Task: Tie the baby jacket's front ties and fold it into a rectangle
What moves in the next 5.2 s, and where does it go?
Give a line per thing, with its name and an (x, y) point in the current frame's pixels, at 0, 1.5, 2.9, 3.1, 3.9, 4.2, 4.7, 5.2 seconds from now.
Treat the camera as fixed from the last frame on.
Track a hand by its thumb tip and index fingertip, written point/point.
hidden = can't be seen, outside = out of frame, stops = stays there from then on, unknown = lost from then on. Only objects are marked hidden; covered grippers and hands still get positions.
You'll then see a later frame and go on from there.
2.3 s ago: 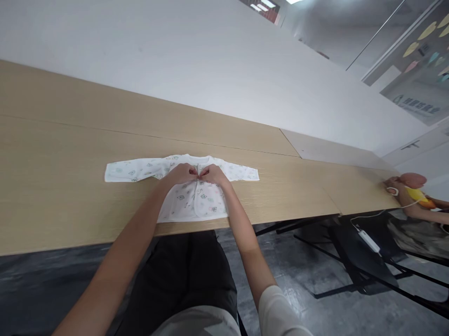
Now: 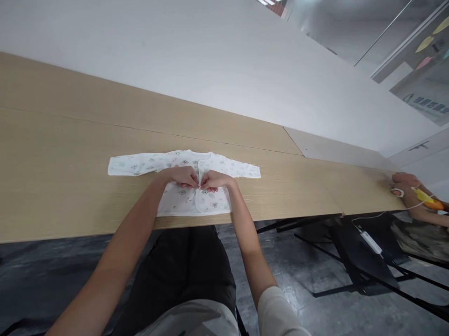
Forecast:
left hand: (197, 189)/(192, 190) (197, 189)/(197, 189) (199, 163)/(201, 162) (198, 163)/(200, 162) (199, 159)/(200, 159) stops
right hand: (201, 190)/(205, 191) (201, 189)/(207, 188) (210, 159)/(206, 161) (213, 157)/(209, 157) (206, 160)/(202, 156) (203, 162)/(201, 157) stops

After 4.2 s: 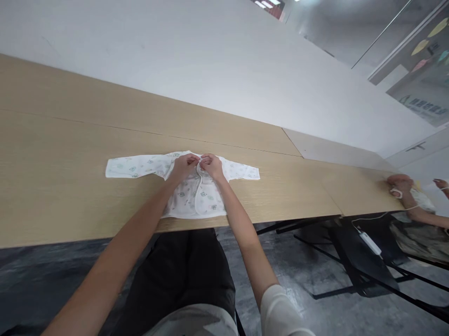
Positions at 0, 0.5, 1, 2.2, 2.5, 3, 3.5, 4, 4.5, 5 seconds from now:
left hand: (198, 161)/(199, 161) (198, 161)/(200, 160) (200, 163)/(200, 159) (196, 166)/(198, 166) (193, 173)/(195, 174) (199, 174)/(200, 175) stops
right hand: (202, 164)/(200, 159) (200, 164)/(199, 160) (202, 165)/(200, 159) (204, 165)/(204, 165) (196, 173)/(205, 177) (202, 175)/(207, 177) (204, 176)/(206, 176) (202, 176)/(202, 176) stops

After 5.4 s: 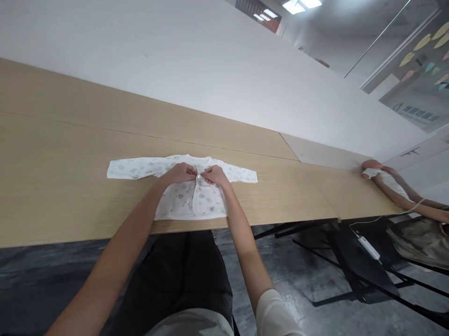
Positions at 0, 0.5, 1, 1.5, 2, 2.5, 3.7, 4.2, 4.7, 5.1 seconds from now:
white patterned baby jacket: (192, 188) (194, 188) (197, 177) stops
left hand: (196, 178)/(196, 178) (192, 189)/(194, 189) (198, 178)/(197, 176) (198, 177)/(199, 177) (200, 177)/(197, 174) (201, 177)/(197, 174) (197, 181)/(200, 174) (196, 180)/(198, 176) (179, 162)/(180, 158) (166, 152)/(167, 151)
right hand: (202, 175)/(206, 180) (194, 189)/(203, 190) (202, 176)/(203, 178) (201, 176)/(201, 171) (201, 176)/(202, 170) (199, 175)/(200, 171) (198, 180)/(202, 174) (199, 180)/(202, 174) (222, 165)/(220, 162) (227, 161)/(227, 158)

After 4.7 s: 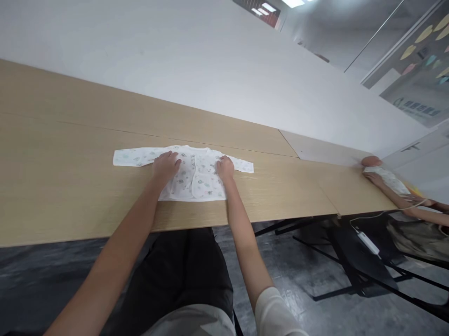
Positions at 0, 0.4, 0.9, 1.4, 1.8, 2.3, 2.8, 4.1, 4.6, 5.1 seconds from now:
white patterned baby jacket: (194, 174) (193, 173) (193, 165) (190, 137) (195, 174) (194, 182) (195, 182) (194, 178) (194, 178) (196, 182)
left hand: (178, 160)/(179, 156) (165, 150)/(166, 149) (158, 139)/(151, 138) (141, 123)/(133, 122) (138, 177)/(139, 175) (106, 186)/(113, 176) (111, 181)/(103, 180) (122, 184)/(125, 175) (121, 184)/(115, 170) (180, 191)/(177, 172)
right hand: (220, 162)/(219, 159) (226, 159)/(226, 155) (233, 153)/(233, 154) (240, 143)/(242, 144) (240, 183)/(241, 183) (257, 193)/(250, 189) (266, 187)/(261, 185) (186, 189)/(182, 180) (173, 187)/(174, 184) (175, 170)/(172, 176)

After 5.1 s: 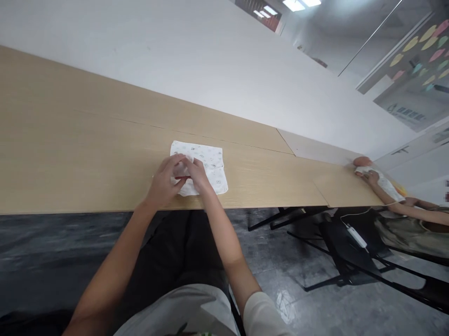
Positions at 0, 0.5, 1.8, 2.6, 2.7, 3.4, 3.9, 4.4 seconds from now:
white patterned baby jacket: (199, 168) (197, 170) (196, 170) (198, 175) (198, 172) (198, 163) (196, 157) (196, 159)
left hand: (185, 174)/(182, 158) (168, 183)/(173, 180) (167, 192)/(178, 184) (169, 190)/(175, 185) (169, 181)/(174, 177) (179, 153)/(176, 142) (178, 147)/(172, 137) (176, 150)/(170, 143)
right hand: (180, 156)/(177, 162) (203, 171)/(204, 164) (229, 188)/(218, 185) (229, 184)/(224, 184) (230, 180)/(226, 180) (225, 160)/(226, 155) (224, 155)/(225, 149) (224, 158)/(223, 154)

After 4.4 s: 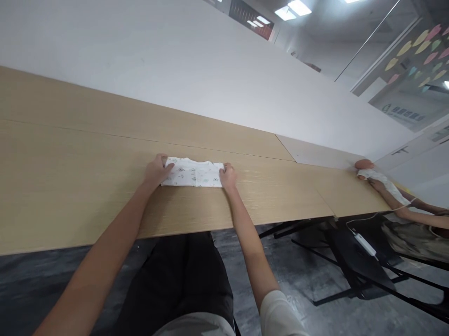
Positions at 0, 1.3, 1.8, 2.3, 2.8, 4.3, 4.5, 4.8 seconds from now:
white patterned baby jacket: (194, 173) (196, 173) (195, 173) (195, 174) (195, 173) (190, 194) stops
left hand: (173, 164)/(166, 157) (179, 172)/(177, 165) (168, 162)/(168, 158) (173, 170)/(174, 159) (174, 168)/(173, 165) unknown
right hand: (223, 170)/(222, 165) (218, 173)/(216, 169) (230, 167)/(226, 166) (220, 173)/(218, 164) (221, 170)/(219, 168) (223, 164)/(236, 167) (233, 174)/(245, 172) (244, 165)/(244, 166)

